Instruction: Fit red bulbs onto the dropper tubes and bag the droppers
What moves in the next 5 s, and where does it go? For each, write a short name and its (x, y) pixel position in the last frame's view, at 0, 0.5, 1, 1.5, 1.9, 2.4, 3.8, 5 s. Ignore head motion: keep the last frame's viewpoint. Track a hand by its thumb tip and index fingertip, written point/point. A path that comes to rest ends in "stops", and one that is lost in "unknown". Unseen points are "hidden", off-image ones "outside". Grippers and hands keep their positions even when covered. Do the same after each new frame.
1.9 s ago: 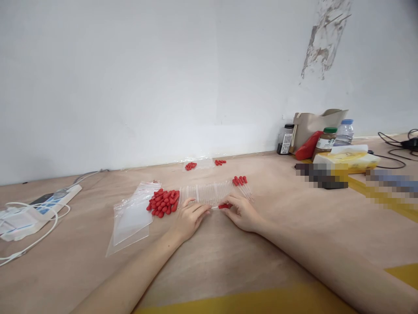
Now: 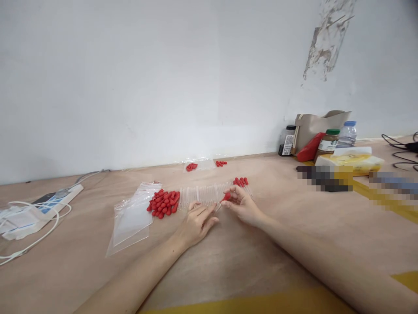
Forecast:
red rubber bulb: (227, 198) (245, 172) (243, 176) hidden hidden hidden hidden hidden
clear dropper tube: (218, 207) (250, 182) (249, 187) hidden hidden hidden hidden hidden
red rubber bulb: hidden hidden hidden hidden hidden hidden (209, 212) (212, 221)
clear dropper tube: hidden hidden hidden hidden hidden (237, 193) (222, 210) (223, 219)
left hand: (215, 217)/(218, 205) (210, 213)/(212, 216) (210, 214)/(211, 217) (202, 207)/(200, 208) (176, 202)/(170, 202) (175, 197)/(173, 201) (212, 213)/(214, 214) (217, 223)/(219, 223)
right hand: (224, 202)/(223, 193) (242, 176)/(241, 173) (242, 178)/(243, 178) (235, 190)/(237, 189) (234, 190)/(235, 189) (233, 184)/(238, 190) (230, 213)/(226, 214) (227, 217)/(225, 220)

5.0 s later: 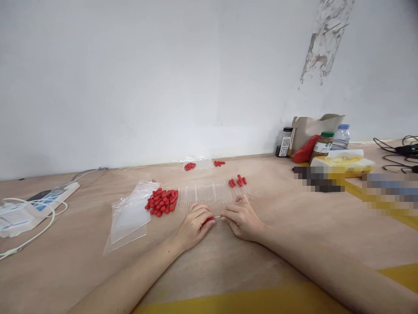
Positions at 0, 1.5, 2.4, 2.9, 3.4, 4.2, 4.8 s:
red rubber bulb: (210, 219) (241, 182) hidden hidden hidden hidden hidden
clear dropper tube: (220, 217) (245, 193) hidden hidden hidden hidden hidden
red rubber bulb: hidden hidden hidden hidden (205, 207) (206, 208) (209, 218)
clear dropper tube: hidden hidden hidden (232, 187) (224, 196) (217, 209) (218, 215)
left hand: (215, 221)/(217, 221) (204, 215)/(206, 214) (171, 188)/(167, 187) (176, 186)/(172, 189) (202, 207)/(207, 203) (205, 210)/(209, 209) (211, 217)/(212, 221)
right hand: (225, 215)/(222, 219) (240, 186)/(241, 187) (230, 190)/(230, 190) (238, 192)/(240, 197) (234, 202)/(227, 198) (226, 210)/(223, 212) (226, 212)/(221, 214)

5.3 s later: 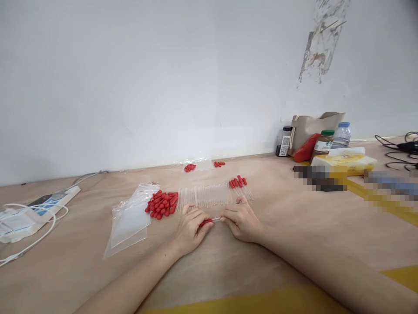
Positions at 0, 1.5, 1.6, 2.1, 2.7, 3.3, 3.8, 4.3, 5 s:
red rubber bulb: (206, 222) (243, 181) (239, 182) hidden hidden hidden hidden hidden hidden
clear dropper tube: (218, 219) (247, 192) (243, 193) hidden hidden hidden hidden hidden hidden
red rubber bulb: hidden hidden hidden hidden hidden (203, 211) (206, 216) (207, 213) (209, 222)
clear dropper tube: hidden hidden hidden hidden (230, 190) (233, 199) (221, 210) (219, 213) (220, 220)
left hand: (212, 222)/(212, 224) (208, 219)/(209, 220) (208, 219)/(209, 220) (203, 211)/(202, 212) (169, 197)/(164, 197) (198, 212)/(199, 214) (209, 217)/(212, 217) (210, 215)/(212, 215) (213, 222)/(214, 225)
right hand: (224, 217)/(224, 222) (240, 185)/(245, 190) (238, 186)/(242, 190) (232, 193)/(233, 191) (237, 194)/(238, 199) (236, 203)/(232, 202) (228, 213)/(228, 215) (226, 216)/(228, 220) (225, 219)/(225, 224)

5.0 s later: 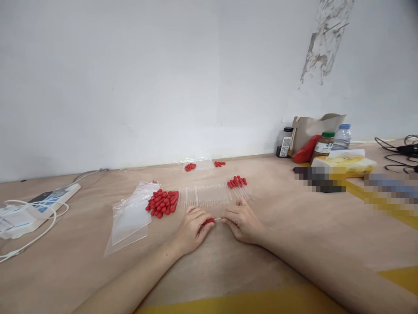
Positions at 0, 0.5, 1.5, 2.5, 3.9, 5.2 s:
red rubber bulb: (209, 221) (210, 217) (236, 182) hidden hidden hidden
clear dropper tube: (220, 220) (221, 217) (241, 193) hidden hidden hidden
red rubber bulb: hidden hidden hidden (156, 190) (201, 212) (209, 221)
clear dropper tube: hidden hidden hidden (224, 193) (223, 203) (219, 220)
left hand: (213, 222)/(214, 224) (210, 219)/(214, 212) (208, 218)/(209, 218) (163, 187)/(162, 189) (206, 216)/(205, 213) (213, 221)/(214, 224)
right hand: (225, 218)/(225, 223) (225, 219)/(226, 222) (233, 184)/(239, 191) (231, 197)/(229, 196) (232, 205)/(227, 204) (226, 219)/(222, 222)

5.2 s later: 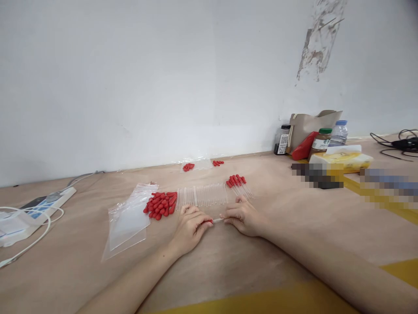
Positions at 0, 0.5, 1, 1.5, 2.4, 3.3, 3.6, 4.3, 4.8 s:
red rubber bulb: (209, 222) (207, 223) (209, 219) (243, 179) (245, 184) hidden hidden hidden hidden
clear dropper tube: (219, 220) (219, 220) (218, 219) (248, 189) (250, 195) hidden hidden hidden hidden
red rubber bulb: hidden hidden hidden hidden hidden hidden (156, 187) (199, 218) (203, 214)
clear dropper tube: hidden hidden hidden hidden hidden hidden hidden (221, 202) (216, 212)
left hand: (212, 222)/(214, 224) (213, 224)/(213, 226) (209, 220)/(214, 215) (207, 219)/(211, 211) (207, 219)/(210, 215) (156, 193)/(153, 198) (157, 187)/(155, 192) (199, 222)/(204, 218) (204, 216)/(207, 214)
right hand: (226, 220)/(222, 222) (222, 220)/(223, 224) (222, 221)/(225, 225) (244, 181)/(245, 187) (240, 185)/(244, 189) (226, 190)/(227, 191) unknown

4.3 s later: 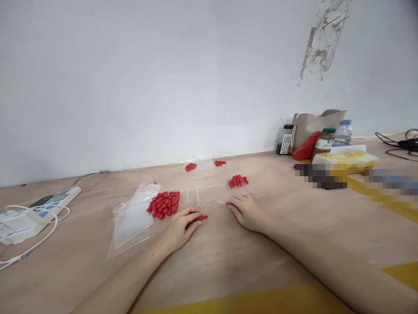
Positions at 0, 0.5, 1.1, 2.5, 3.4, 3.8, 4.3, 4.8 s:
red rubber bulb: (202, 217) (205, 214) (208, 219) (230, 177) (226, 183) stops
clear dropper tube: (223, 202) (218, 212) (219, 215) (238, 188) hidden hidden (230, 192) (230, 192)
clear dropper tube: hidden hidden hidden hidden hidden hidden (223, 194) (222, 205)
left hand: (201, 221)/(206, 217) (207, 216)/(209, 214) (210, 218)/(214, 221) (205, 220)/(207, 219) (205, 220)/(207, 221) (204, 217)/(205, 217) (169, 191)/(168, 192) (173, 186)/(173, 184)
right hand: (231, 206)/(226, 206) (226, 214)/(221, 214) (224, 215)/(216, 215) (237, 185)/(240, 194) (229, 187)/(231, 191) (228, 191)/(228, 193) (232, 197)/(229, 196) (234, 205)/(228, 205)

